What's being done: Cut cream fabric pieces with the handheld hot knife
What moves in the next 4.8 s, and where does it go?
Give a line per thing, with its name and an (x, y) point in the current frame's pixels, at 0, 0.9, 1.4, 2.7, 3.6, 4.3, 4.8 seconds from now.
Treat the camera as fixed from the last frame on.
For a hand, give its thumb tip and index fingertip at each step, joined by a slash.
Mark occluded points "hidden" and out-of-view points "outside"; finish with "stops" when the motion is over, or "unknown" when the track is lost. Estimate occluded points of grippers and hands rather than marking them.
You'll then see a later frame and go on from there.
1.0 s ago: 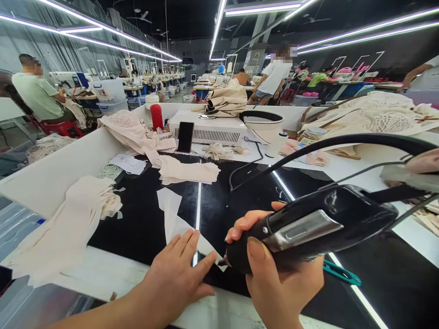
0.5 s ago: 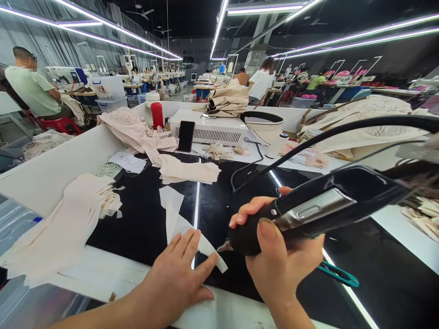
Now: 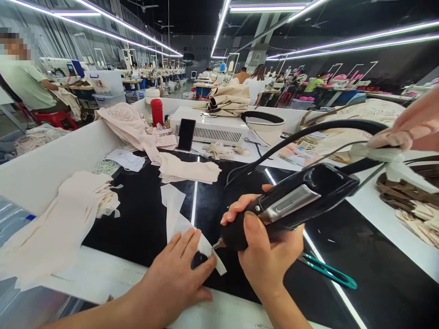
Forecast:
black handheld hot knife: (288, 206) (285, 209) (289, 213) (271, 201) (257, 190) (262, 194) (311, 203)
cream fabric piece: (182, 227) (186, 228) (186, 229) (186, 227) (186, 226) (188, 227) (192, 226)
left hand: (211, 299)/(214, 255) (203, 299)/(209, 261) (201, 296)/(205, 258) (199, 298)/(205, 258) (200, 298)/(206, 260) (197, 283)/(203, 254) (176, 242)/(189, 239)
right hand: (244, 206)/(263, 192) (235, 210)/(261, 196) (236, 213)/(261, 198) (226, 203)/(247, 198) (220, 194)/(238, 187) (222, 196)/(242, 189) (260, 204)/(276, 192)

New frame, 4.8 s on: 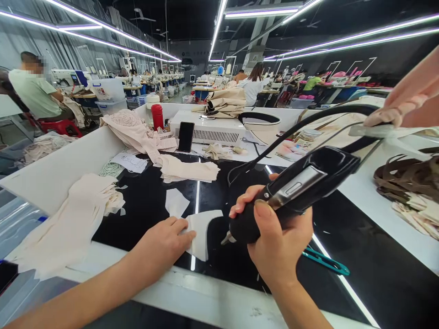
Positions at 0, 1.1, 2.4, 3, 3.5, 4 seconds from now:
black handheld hot knife: (295, 192) (291, 218) (290, 200) (281, 198) (276, 195) (275, 200)
cream fabric piece: (194, 224) (190, 226) (187, 224) (187, 224) (187, 226) (195, 246)
left hand: (179, 239)/(192, 236) (211, 262)/(213, 261) (206, 261)/(214, 257) (207, 261)/(216, 258) (206, 263)/(216, 261) (195, 250)/(205, 250)
right hand: (252, 195)/(267, 185) (240, 220)/(265, 202) (246, 204)/(266, 185) (240, 201)/(259, 186) (237, 198)/(253, 185) (234, 204)/(253, 187)

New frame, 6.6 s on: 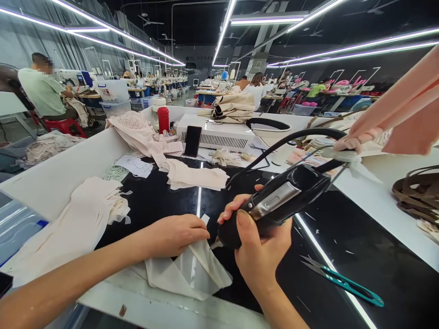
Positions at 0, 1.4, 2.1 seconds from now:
black handheld hot knife: (276, 203) (262, 189) (251, 182)
left hand: (190, 237)/(208, 239) (183, 239)/(202, 247) (179, 238)/(202, 246)
right hand: (232, 206)/(251, 202) (227, 193)/(243, 188) (221, 186)/(236, 184)

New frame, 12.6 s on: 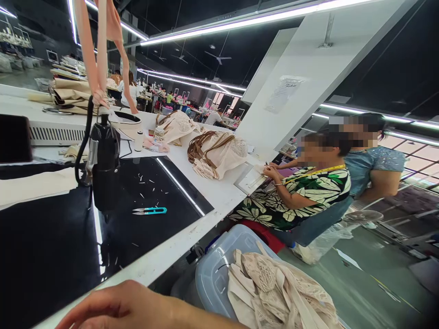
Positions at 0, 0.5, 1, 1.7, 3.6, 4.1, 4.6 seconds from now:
cream fabric piece: hidden hidden outside (3, 172) (16, 182) stops

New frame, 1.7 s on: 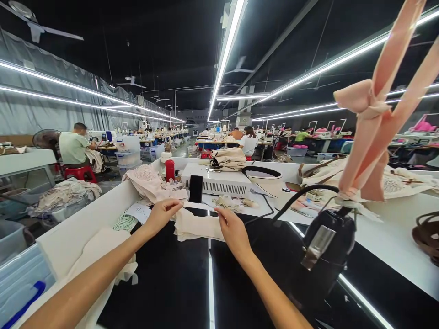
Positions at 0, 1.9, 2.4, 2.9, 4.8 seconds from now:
cream fabric piece: (199, 218) (203, 226) stops
cream fabric piece: hidden (87, 290) (76, 301) outside outside
left hand: (184, 204)/(184, 208) (110, 239)/(108, 242) (112, 231)/(110, 240) (191, 284)/(183, 306) (194, 297)/(189, 318)

